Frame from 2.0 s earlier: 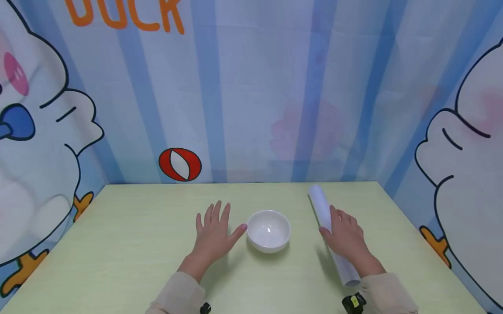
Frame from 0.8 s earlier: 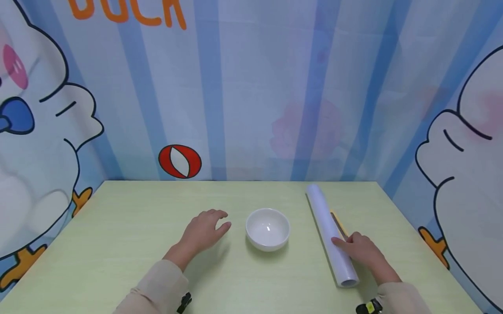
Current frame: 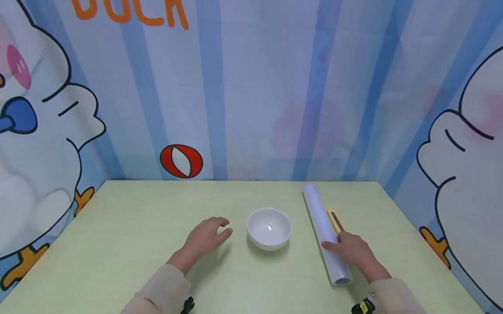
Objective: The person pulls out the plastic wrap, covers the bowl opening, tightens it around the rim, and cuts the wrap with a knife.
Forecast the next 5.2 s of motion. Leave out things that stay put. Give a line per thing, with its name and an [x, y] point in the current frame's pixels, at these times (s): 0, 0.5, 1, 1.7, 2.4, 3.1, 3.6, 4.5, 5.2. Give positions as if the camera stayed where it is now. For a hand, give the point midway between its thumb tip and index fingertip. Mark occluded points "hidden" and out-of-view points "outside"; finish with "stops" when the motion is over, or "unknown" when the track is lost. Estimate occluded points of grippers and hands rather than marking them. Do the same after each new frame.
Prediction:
roll of plastic wrap: [325, 232] [312, 224] [300, 216] [279, 207] [268, 206] [265, 209] stops
left hand: [232, 221] [230, 220] [223, 221] [222, 221] [228, 208] [234, 205] [234, 205] [235, 197] [235, 192]
right hand: [324, 239] [314, 232] [304, 223] [291, 215] [287, 206] [283, 206] stops

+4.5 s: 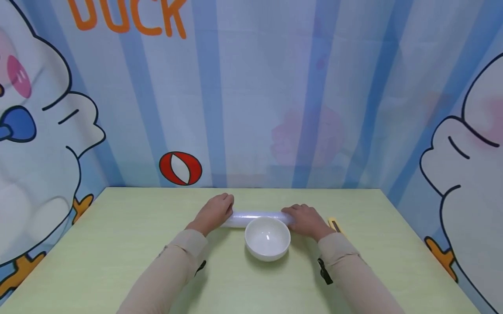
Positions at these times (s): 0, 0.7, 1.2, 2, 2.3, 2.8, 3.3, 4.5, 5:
left hand: [233, 204] [234, 200] [232, 201] [236, 198] [245, 204] [243, 210] [258, 207] [239, 204] [238, 202]
right hand: [280, 213] [280, 212] [281, 208] [281, 203] [281, 204] [281, 204] [281, 205] [287, 207] [298, 207]

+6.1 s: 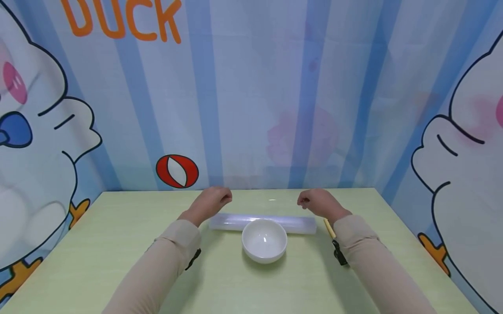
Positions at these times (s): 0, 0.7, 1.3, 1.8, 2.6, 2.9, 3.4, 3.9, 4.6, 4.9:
left hand: [232, 198] [232, 194] [231, 185] [231, 178] [230, 169] [229, 167] [228, 163] [229, 160] [227, 173] [225, 180]
right hand: [296, 201] [297, 195] [297, 186] [298, 180] [298, 174] [298, 170] [299, 167] [300, 164] [306, 179] [308, 188]

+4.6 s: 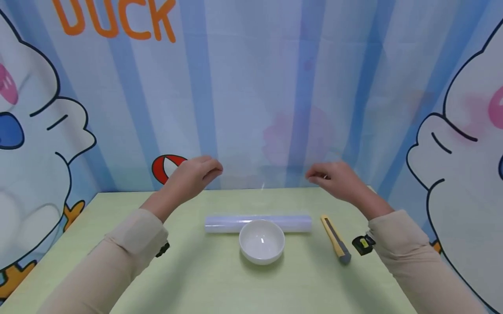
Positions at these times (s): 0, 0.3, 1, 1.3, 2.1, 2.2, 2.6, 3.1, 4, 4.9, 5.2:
left hand: [223, 172] [221, 180] [219, 207] [219, 220] [219, 243] [220, 247] [219, 261] [219, 273] [221, 272] [221, 260] [221, 258]
right hand: [302, 178] [305, 187] [308, 212] [309, 224] [310, 244] [310, 247] [309, 259] [307, 267] [301, 268] [299, 266] [298, 265]

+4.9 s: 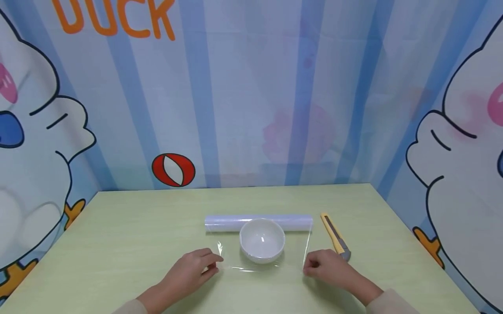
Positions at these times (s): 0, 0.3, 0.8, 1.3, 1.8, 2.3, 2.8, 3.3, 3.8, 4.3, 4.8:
left hand: [222, 258] [221, 256] [222, 255] [222, 251] [223, 248] [227, 242] [231, 238] [235, 235] [240, 233] [242, 235] [254, 238]
right hand: [299, 263] [299, 262] [298, 257] [296, 256] [296, 253] [294, 248] [290, 243] [285, 240] [280, 239] stops

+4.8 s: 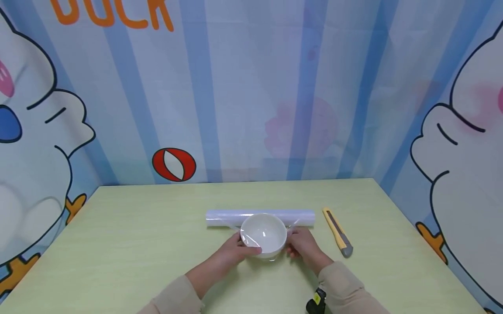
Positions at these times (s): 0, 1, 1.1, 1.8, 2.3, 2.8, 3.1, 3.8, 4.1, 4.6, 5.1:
roll of plastic wrap: [261, 215] [260, 215] [260, 215] [261, 214] [261, 215] [261, 214] [263, 214] [265, 216] [265, 218] [267, 221] [271, 224]
white bowl: [263, 235] [263, 235] [263, 235] [263, 236] [263, 235] [261, 234] [258, 233] [255, 232] [253, 232] stops
left hand: [255, 234] [255, 235] [256, 234] [252, 236] [256, 238] [254, 237] [251, 236] [246, 235] [243, 234] [240, 232] [237, 229]
right hand: [280, 235] [280, 238] [279, 237] [302, 216] [295, 212] [294, 214] [295, 217] [297, 223] [297, 228] [296, 235] [296, 240]

